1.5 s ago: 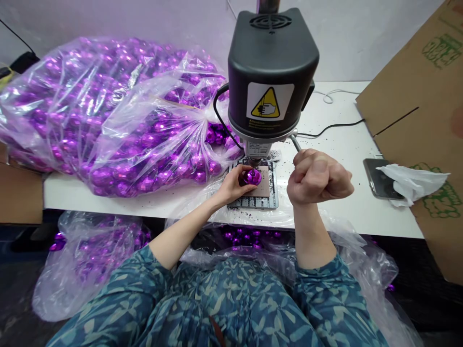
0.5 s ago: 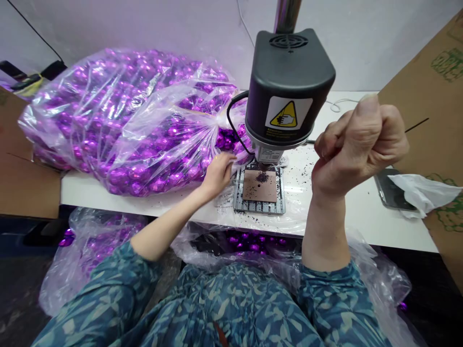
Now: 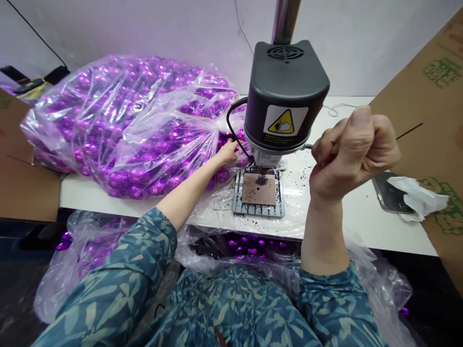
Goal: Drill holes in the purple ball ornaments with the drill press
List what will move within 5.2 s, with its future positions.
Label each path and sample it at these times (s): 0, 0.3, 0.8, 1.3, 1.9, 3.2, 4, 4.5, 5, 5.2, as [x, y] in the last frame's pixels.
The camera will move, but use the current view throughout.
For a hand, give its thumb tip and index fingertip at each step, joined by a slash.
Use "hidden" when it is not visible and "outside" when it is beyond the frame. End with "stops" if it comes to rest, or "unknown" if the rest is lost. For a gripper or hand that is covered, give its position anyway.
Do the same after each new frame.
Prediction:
drill press feed lever: [310, 147] [309, 147] [310, 148] [310, 150] [310, 150] [307, 158] [310, 148] stops
purple ball ornament: hidden hidden [242, 174] [253, 180] [256, 182] [260, 186] [249, 239] hidden hidden hidden
right hand: [363, 108]/[342, 152] [364, 110]/[342, 154] [366, 116]/[343, 156] [364, 120]/[341, 159] [360, 123]/[340, 160] [322, 173]/[323, 195] [356, 117]/[340, 158] [361, 118]/[342, 158] [360, 124]/[339, 164] [360, 125]/[339, 164]

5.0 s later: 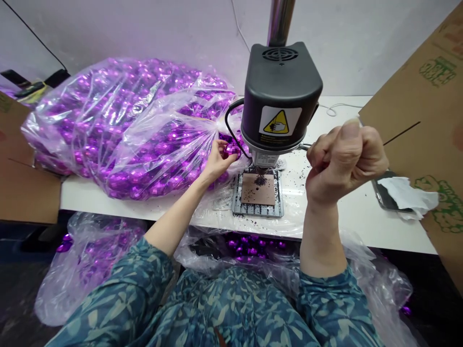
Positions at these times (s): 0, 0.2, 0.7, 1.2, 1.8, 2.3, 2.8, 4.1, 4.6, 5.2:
drill press feed lever: [305, 147] [305, 148] [308, 150] [307, 149] [307, 150] [306, 154] [304, 157] [305, 145] [307, 146] [308, 149]
purple ball ornament: hidden [237, 174] [252, 181] [255, 185] [258, 186] [259, 186] [259, 186] hidden hidden hidden
purple ball ornament: hidden hidden hidden hidden hidden hidden hidden hidden [231, 147] [251, 181]
right hand: [352, 124]/[334, 163] [352, 125]/[334, 163] [349, 127]/[334, 164] [345, 126]/[324, 159] [348, 128]/[334, 165] [332, 159]/[329, 185] [319, 173]/[318, 193] [353, 111]/[337, 156] [353, 119]/[334, 159] [351, 121]/[334, 160]

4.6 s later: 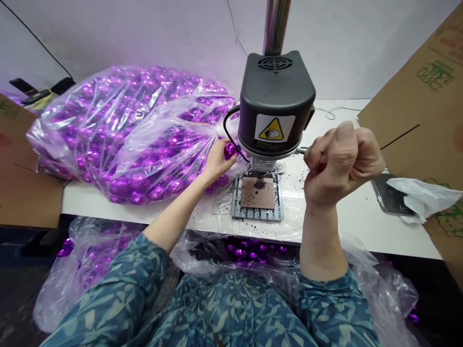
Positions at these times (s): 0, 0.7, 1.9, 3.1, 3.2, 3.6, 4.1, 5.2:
purple ball ornament: [230, 150] [250, 185] [257, 189] [252, 195] [252, 232] hidden hidden hidden
purple ball ornament: hidden hidden hidden hidden hidden hidden [231, 150] [255, 184]
left hand: [236, 156]/[232, 144] [253, 187]/[252, 177] [262, 198]/[255, 183] [259, 204]/[252, 192] [258, 242]/[258, 227] [233, 174]/[239, 172] [232, 157]/[234, 145] [258, 191]/[254, 177]
right hand: [345, 126]/[329, 164] [344, 128]/[329, 165] [340, 140]/[330, 174] [341, 116]/[330, 162] [343, 114]/[331, 159] [346, 120]/[331, 162] [343, 125]/[330, 163] [343, 128]/[330, 165]

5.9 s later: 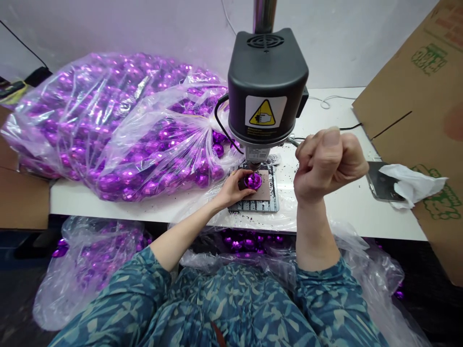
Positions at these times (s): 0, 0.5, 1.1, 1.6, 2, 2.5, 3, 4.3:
purple ball ornament: hidden hidden hidden hidden hidden [231, 169] [244, 177] [253, 181]
left hand: [255, 191]/[252, 174] [255, 192]/[251, 173] [254, 191]/[249, 174] [234, 195]/[238, 190] unknown
right hand: [329, 129]/[323, 166] [313, 159]/[313, 184] [326, 113]/[319, 158] [339, 89]/[324, 139] [342, 96]/[324, 142] [339, 99]/[326, 144] [339, 101]/[323, 149] [323, 143]/[320, 172]

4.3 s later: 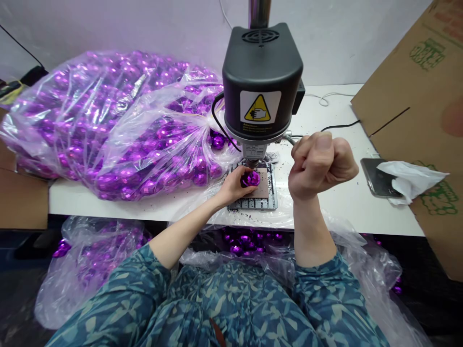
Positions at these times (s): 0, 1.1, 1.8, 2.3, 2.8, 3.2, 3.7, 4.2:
drill press feed lever: [291, 141] [294, 129] [299, 115] [298, 114] [297, 117] [297, 118] [297, 124] [297, 125]
purple ball ornament: [252, 179] [252, 177] [244, 237] hidden hidden hidden hidden hidden
purple ball ornament: [218, 141] [218, 141] [218, 141] [216, 143] [214, 145] [234, 173] [244, 175] [251, 178]
left hand: [257, 188]/[253, 173] [257, 187]/[248, 173] [240, 247]/[250, 233] unknown
right hand: [319, 138]/[317, 168] [321, 34]/[324, 104] [327, 19]/[323, 69] [327, 20]/[320, 70] [330, 20]/[320, 73] outside/[321, 76] outside/[320, 90] outside/[324, 91]

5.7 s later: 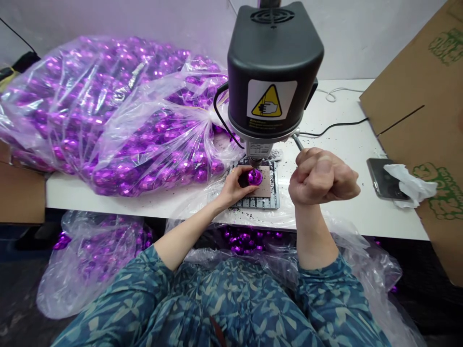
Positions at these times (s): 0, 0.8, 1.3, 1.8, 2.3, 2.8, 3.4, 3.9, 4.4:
drill press feed lever: [299, 144] [305, 122] [305, 119] [306, 121] [304, 127] [305, 128] [301, 136] [300, 142] [299, 145]
purple ball ornament: [254, 177] [247, 210] hidden hidden hidden hidden hidden hidden hidden
purple ball ornament: hidden hidden hidden hidden [241, 169] [252, 175] stops
left hand: [258, 187]/[252, 170] [257, 218]/[251, 202] [230, 143]/[234, 140] unknown

